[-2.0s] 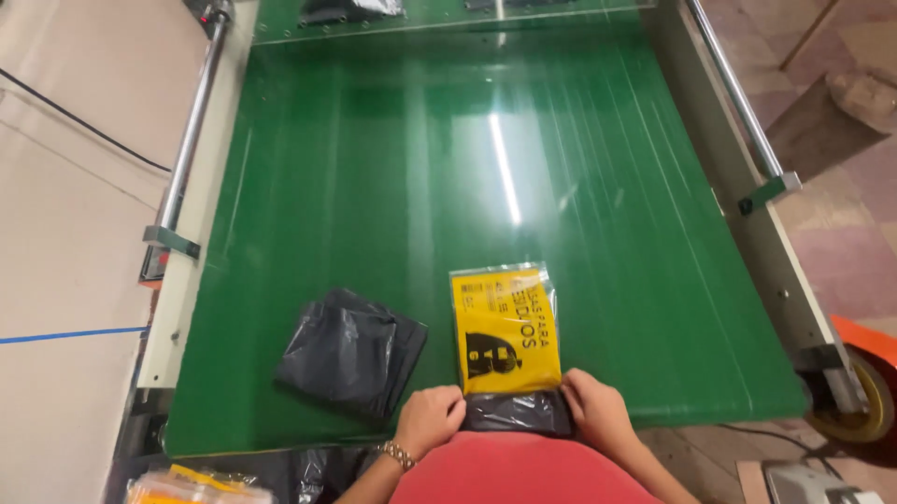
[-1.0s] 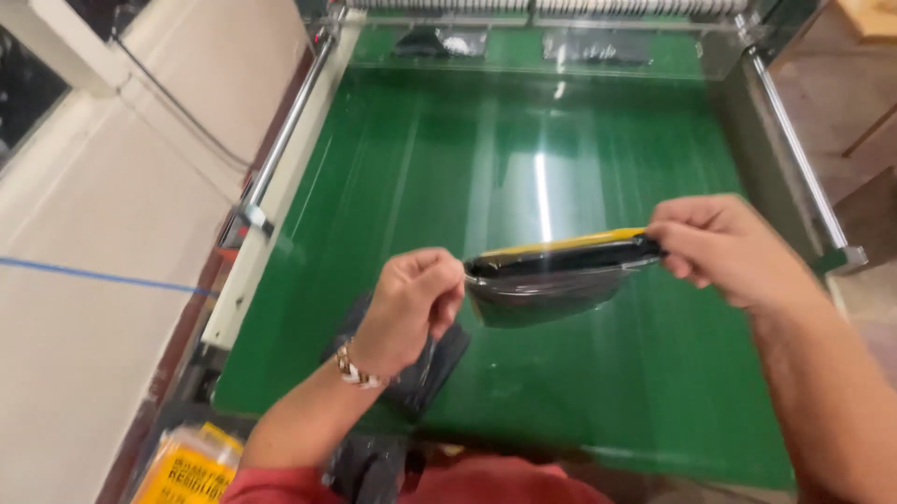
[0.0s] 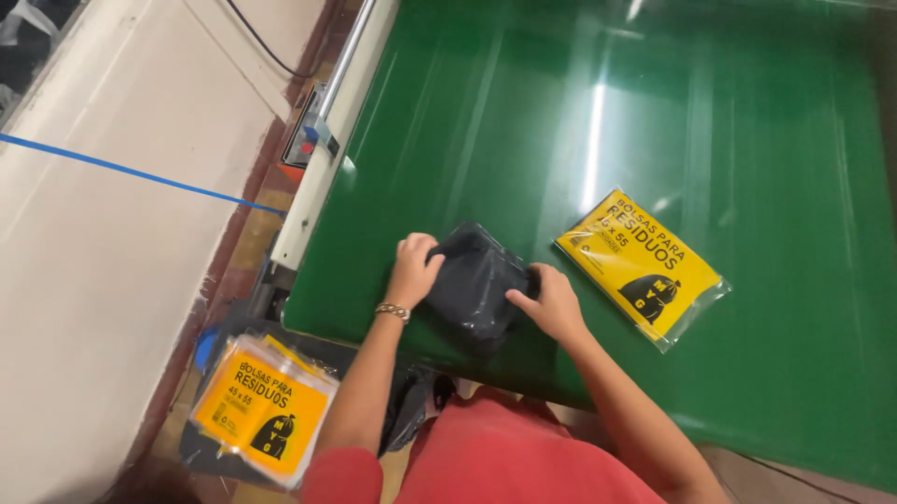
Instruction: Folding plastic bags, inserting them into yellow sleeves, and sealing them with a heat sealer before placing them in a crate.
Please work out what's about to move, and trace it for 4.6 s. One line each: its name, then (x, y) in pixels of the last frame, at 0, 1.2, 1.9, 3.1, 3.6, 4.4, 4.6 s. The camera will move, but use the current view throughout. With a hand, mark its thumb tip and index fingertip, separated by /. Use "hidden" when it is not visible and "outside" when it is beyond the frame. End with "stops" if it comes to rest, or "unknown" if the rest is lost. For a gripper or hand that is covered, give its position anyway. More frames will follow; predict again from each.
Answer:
yellow printed sleeve: (262, 406) (242, 403) (244, 267) (469, 216) (467, 222) (465, 214) (492, 212)
bundle of black plastic bags: (475, 284) (464, 297) (425, 345) (533, 331) (552, 334) (497, 326) (493, 332)
left hand: (440, 256)/(437, 247) (298, 418)/(297, 422) (333, 271)/(334, 272) (506, 269)/(501, 262) (502, 271)/(494, 270) (520, 254)/(521, 253) (532, 265)/(534, 264)
right hand: (507, 293)/(530, 268) (501, 280)/(513, 282) (462, 338)/(470, 339) (556, 327)/(558, 322) (571, 328)/(574, 324) (511, 314)/(518, 283) (504, 307)/(514, 295)

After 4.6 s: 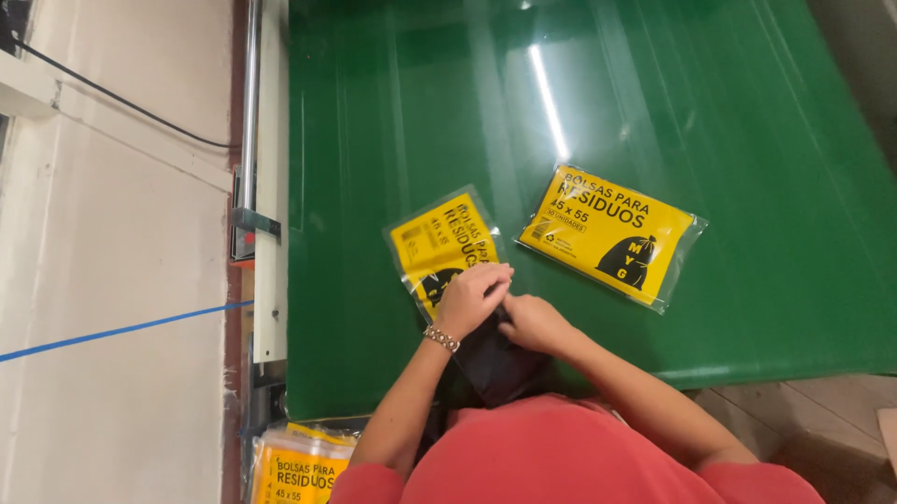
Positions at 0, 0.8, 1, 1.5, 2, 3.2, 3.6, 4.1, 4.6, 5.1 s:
yellow printed sleeve: (446, 252) (475, 279) (520, 325) (509, 481) outside outside outside outside outside outside
bundle of black plastic bags: (498, 357) (515, 363) (529, 389) hidden hidden hidden hidden hidden hidden hidden
left hand: (508, 282)/(511, 280) (455, 360)/(455, 359) (474, 402)/(475, 399) (497, 427)/(532, 372) outside outside outside outside outside outside
right hand: (500, 327)/(506, 309) (549, 309)/(553, 314) (587, 381)/(595, 387) (519, 432)/(525, 433) outside outside outside outside outside outside

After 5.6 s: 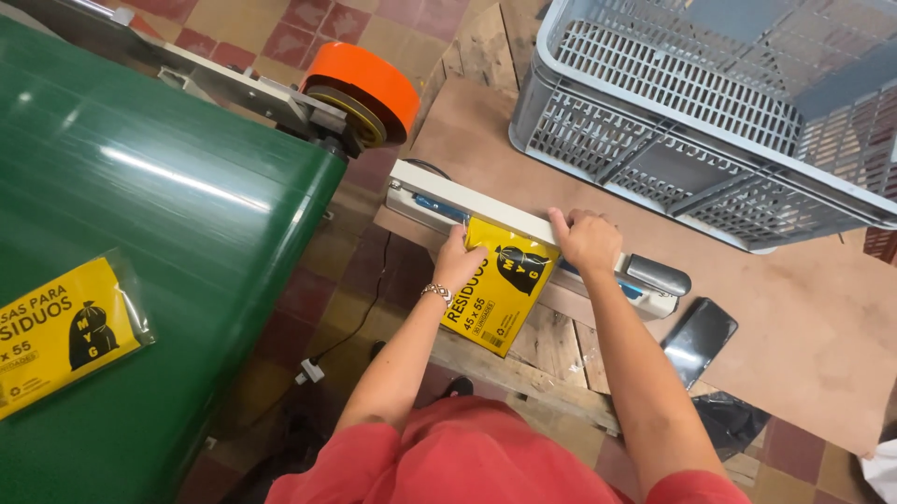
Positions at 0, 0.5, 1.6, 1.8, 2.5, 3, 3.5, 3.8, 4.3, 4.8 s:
yellow printed sleeve: (59, 333) (59, 333) (59, 333) (59, 333) (59, 333) (68, 345) (296, 353) (464, 368) (510, 426) (529, 481)
yellow printed sleeve: (499, 286) (500, 284) (494, 295) (478, 298) (479, 293) outside (601, 99) hidden hidden hidden
white heat sealer arm: (537, 227) (538, 224) (569, 211) (559, 219) stops
left hand: (492, 253)/(479, 238) (487, 255)/(476, 236) (479, 263)/(472, 245) (450, 282)/(443, 254) (203, 333)/(127, 308) (122, 349)/(126, 367) (175, 394)/(170, 395) (438, 416)/(442, 423) outside (498, 399)/(492, 394)
right hand: (550, 209)/(567, 231) (555, 208)/(567, 227) (571, 204)/(573, 198) (516, 303)/(572, 249) (519, 300)/(534, 282) outside (502, 370)/(467, 332) (432, 446)/(477, 364) (518, 482)/(534, 456) (552, 491)/(556, 477)

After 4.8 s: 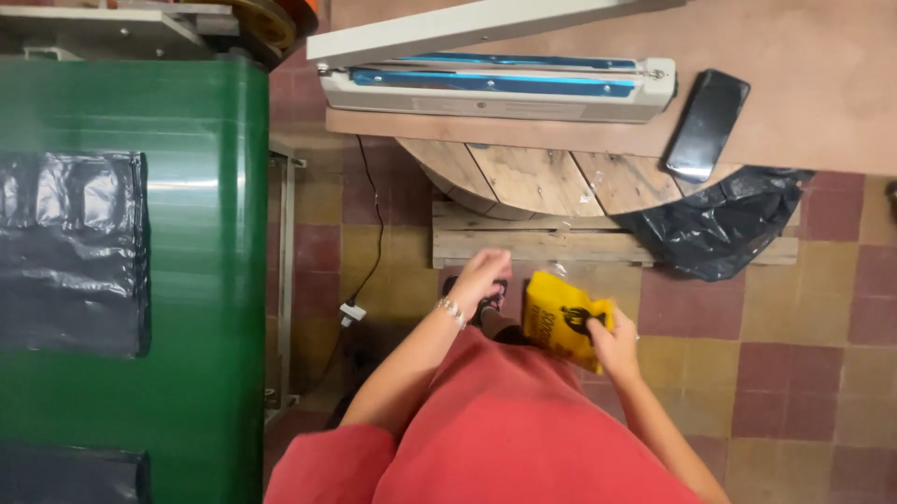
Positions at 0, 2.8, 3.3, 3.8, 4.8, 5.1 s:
yellow printed sleeve: (568, 319) hidden outside outside hidden hidden
right hand: (592, 319)/(592, 306) outside outside outside (500, 220)/(487, 201) (273, 376)/(261, 372)

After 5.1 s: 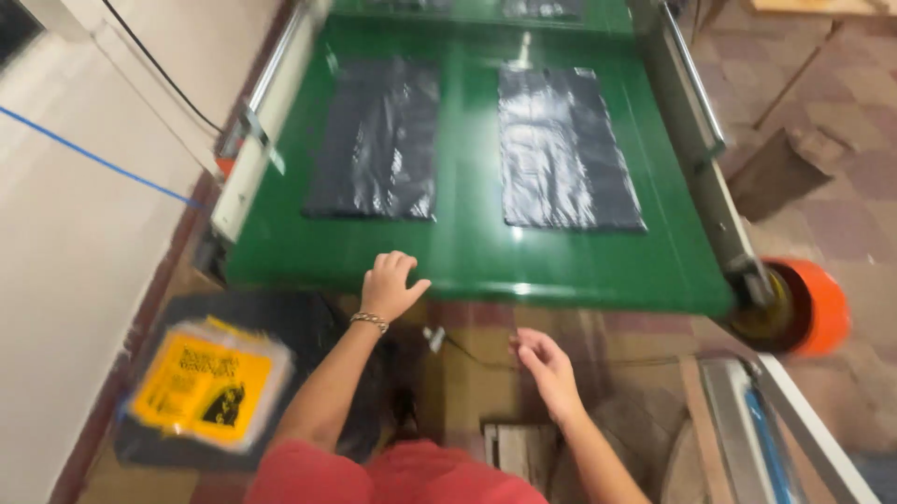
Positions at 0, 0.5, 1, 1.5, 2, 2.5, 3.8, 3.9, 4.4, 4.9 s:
bundle of black plastic bags: (376, 140) (372, 137) (368, 126) (391, 150) (398, 168) (387, 181) (384, 174) (383, 173) (383, 185) (401, 227)
left hand: (427, 287)/(414, 268) (403, 240)/(393, 211) (340, 220)/(341, 208) (346, 190)/(344, 184) (339, 168)/(341, 170) (329, 181)/(333, 181) (367, 181)/(372, 174) (385, 169)/(389, 155) (344, 216)/(338, 181) (360, 205)/(373, 225)
right hand: (521, 349)/(517, 336) (427, 190)/(445, 206) (421, 190)/(433, 160) (453, 205)/(465, 212) (432, 136)/(443, 111) (431, 175)/(428, 165) (396, 168)/(393, 150) (386, 162)/(388, 142) (397, 191)/(413, 160) (401, 264)/(392, 256)

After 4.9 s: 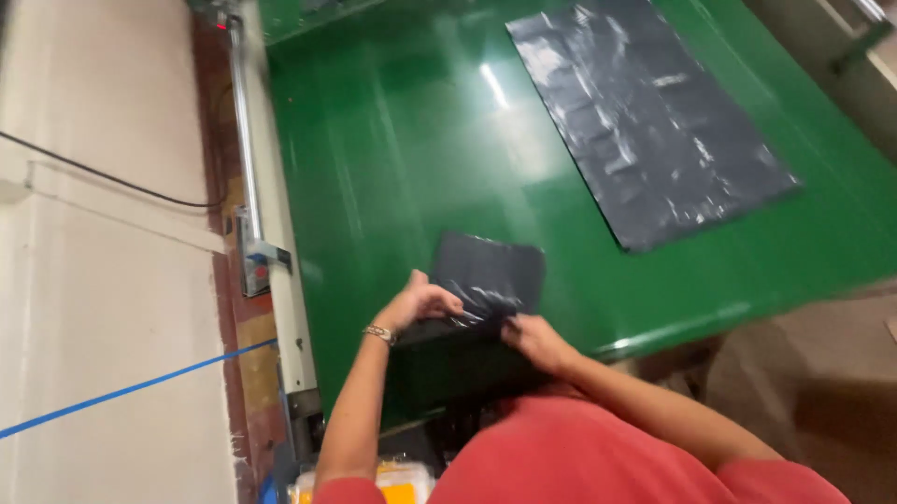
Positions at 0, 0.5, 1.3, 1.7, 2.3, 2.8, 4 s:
bundle of black plastic bags: (484, 283) (449, 295) stops
bundle of black plastic bags: (645, 119) (645, 119) (654, 103) (649, 151) (622, 164) (618, 150) (649, 177)
left hand: (426, 276)/(451, 292) (422, 287)/(399, 267) (647, 234)/(650, 214) (606, 187)/(592, 180) (583, 162)/(576, 153) (579, 161)/(578, 154) (589, 146)/(585, 130)
right hand: (508, 331)/(493, 327) (669, 213)/(665, 211) (793, 140)/(796, 115) (768, 140)/(751, 157) (663, 105)/(692, 88) (656, 68)/(668, 62) (722, 145)/(699, 134)

